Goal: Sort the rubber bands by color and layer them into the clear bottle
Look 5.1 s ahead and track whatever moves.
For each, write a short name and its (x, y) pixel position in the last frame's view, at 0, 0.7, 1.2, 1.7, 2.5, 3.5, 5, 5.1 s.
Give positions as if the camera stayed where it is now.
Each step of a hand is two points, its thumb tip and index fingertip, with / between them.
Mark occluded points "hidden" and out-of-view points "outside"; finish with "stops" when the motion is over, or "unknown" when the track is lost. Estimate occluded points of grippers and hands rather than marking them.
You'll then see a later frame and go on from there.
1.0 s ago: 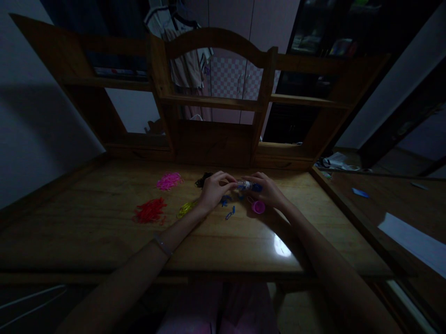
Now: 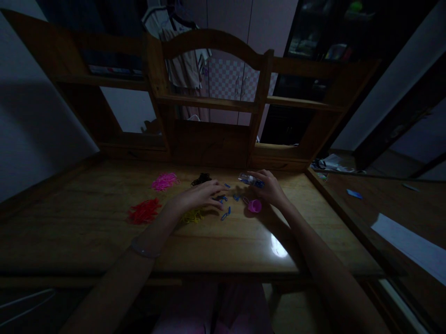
small bunch of blue rubber bands: (222, 199) (224, 202) (227, 189) (231, 185) (235, 183) (232, 182) hidden hidden
left hand: (222, 206)/(230, 191) (223, 204)/(226, 205) (226, 193)/(227, 190) (233, 185)/(233, 183) (233, 184)/(235, 180) (230, 178)/(231, 178) (234, 203)/(244, 204) unknown
right hand: (253, 186)/(247, 172) (252, 188)/(245, 176) (248, 190)/(243, 176) (244, 192)/(239, 177) (244, 192)/(239, 176) (242, 193)/(237, 177) (251, 181)/(253, 169) (252, 181)/(253, 169)

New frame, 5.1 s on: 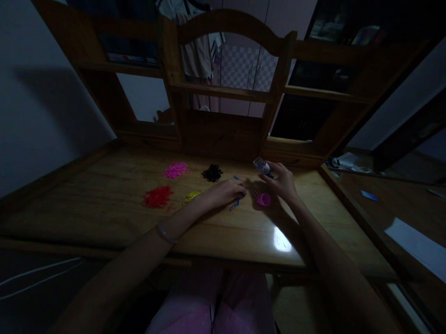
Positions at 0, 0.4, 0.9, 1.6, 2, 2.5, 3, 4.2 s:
clear bottle: (264, 168) (263, 168) (263, 168) (257, 178) (255, 179) (255, 179) (256, 179) (259, 173)
small bunch of blue rubber bands: (235, 204) (237, 203) (239, 203) (235, 176) (243, 176) (246, 176) (247, 176) hidden
right hand: (262, 175)/(264, 162) (262, 175)/(264, 162) (262, 175)/(263, 162) (254, 185)/(251, 169) (252, 187)/(248, 172) (252, 187)/(249, 171) (253, 186)/(249, 170) (259, 181)/(255, 165)

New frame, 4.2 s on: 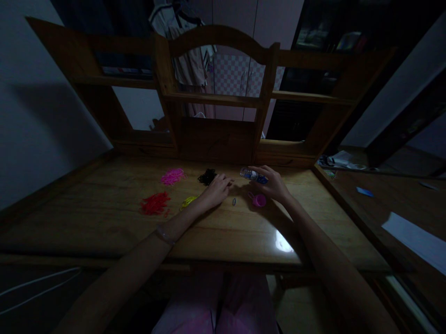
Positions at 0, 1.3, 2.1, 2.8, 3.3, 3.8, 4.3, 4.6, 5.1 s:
blue rubber band: (234, 201) (234, 201) (236, 202) (237, 204) (237, 205) (238, 193) (238, 180) stops
left hand: (228, 187)/(236, 183) (232, 202)/(242, 201) (237, 202)/(243, 199) (240, 203)/(242, 200) (236, 206)/(238, 206) (237, 194)/(238, 194) (234, 181)/(236, 180) stops

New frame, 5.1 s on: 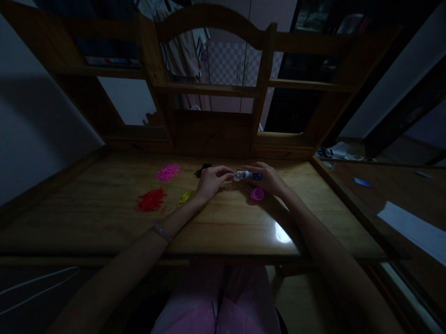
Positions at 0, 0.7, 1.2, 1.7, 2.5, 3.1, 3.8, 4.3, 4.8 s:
clear bottle: (249, 174) (249, 174) (250, 169) (257, 165) (257, 163) (255, 164) (255, 164) (254, 165) (258, 160)
left hand: (234, 176)/(234, 173) (235, 173)/(238, 172) (236, 171)/(242, 164) (235, 171)/(242, 169) (235, 173)/(242, 174) (237, 176)/(243, 177) (238, 178)/(243, 180) (238, 180)/(242, 182) (233, 177)/(233, 177)
right hand: (248, 181)/(242, 167) (247, 180)/(241, 165) (247, 177)/(245, 162) (256, 165)/(257, 157) (257, 165)/(256, 155) (254, 167)/(255, 158) (254, 165)/(255, 157) (254, 166)/(254, 157) (255, 165)/(255, 149)

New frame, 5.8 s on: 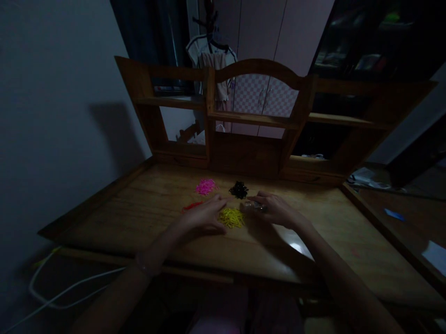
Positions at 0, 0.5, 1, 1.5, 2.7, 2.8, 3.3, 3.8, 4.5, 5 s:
clear bottle: (254, 207) (261, 210) (261, 214) (257, 215) (259, 210) (259, 211) (259, 210) (251, 211) stops
bunch of yellow rubber bands: (231, 217) (231, 217) (234, 215) (238, 215) (245, 207) (245, 207) (246, 204) (249, 198) stops
left hand: (226, 232)/(233, 206) (228, 227)/(234, 211) (230, 224)/(232, 212) (235, 218)/(236, 213) (236, 211)/(238, 201) (237, 209)/(237, 201) (240, 199)/(239, 195) (245, 193)/(246, 192) (247, 195)/(245, 195) (248, 197)/(246, 182)
right hand: (260, 212)/(248, 200) (264, 215)/(256, 207) (266, 222)/(258, 212) (258, 223)/(251, 211) (256, 218)/(253, 208) (256, 217)/(253, 207) (255, 216)/(251, 202) (252, 217)/(247, 199) (250, 221)/(246, 200) (249, 223)/(245, 200)

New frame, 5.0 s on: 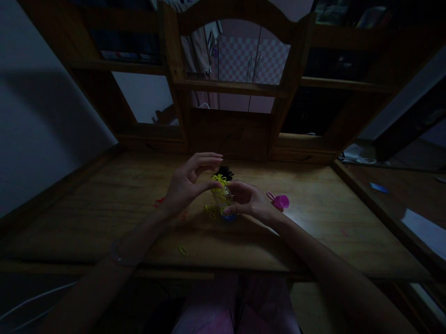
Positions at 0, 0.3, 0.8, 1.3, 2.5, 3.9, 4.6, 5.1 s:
clear bottle: (227, 202) (228, 198) (233, 194) (233, 194) (242, 188) (252, 176) (250, 179) (248, 184)
bunch of yellow rubber bands: (221, 186) (222, 188) (229, 184) (232, 197) (242, 197) (252, 186) (251, 190) (252, 194)
small clump of yellow rubber bands: (212, 212) (212, 212) (212, 212) (212, 212) (212, 212) (212, 212) (217, 211) (219, 206)
left hand: (224, 184)/(222, 166) (221, 182)/(224, 175) (221, 180)/(228, 166) (223, 183)/(235, 169) (196, 240)/(203, 237) (215, 212)/(228, 199) (211, 210)/(217, 208) (215, 203)/(221, 199)
right hand: (227, 215)/(223, 188) (228, 210)/(224, 185) (232, 202)/(230, 178) (231, 203)/(228, 179) (242, 191)/(240, 173) (252, 179)/(252, 162) (250, 183)/(248, 165) (247, 190)/(244, 170)

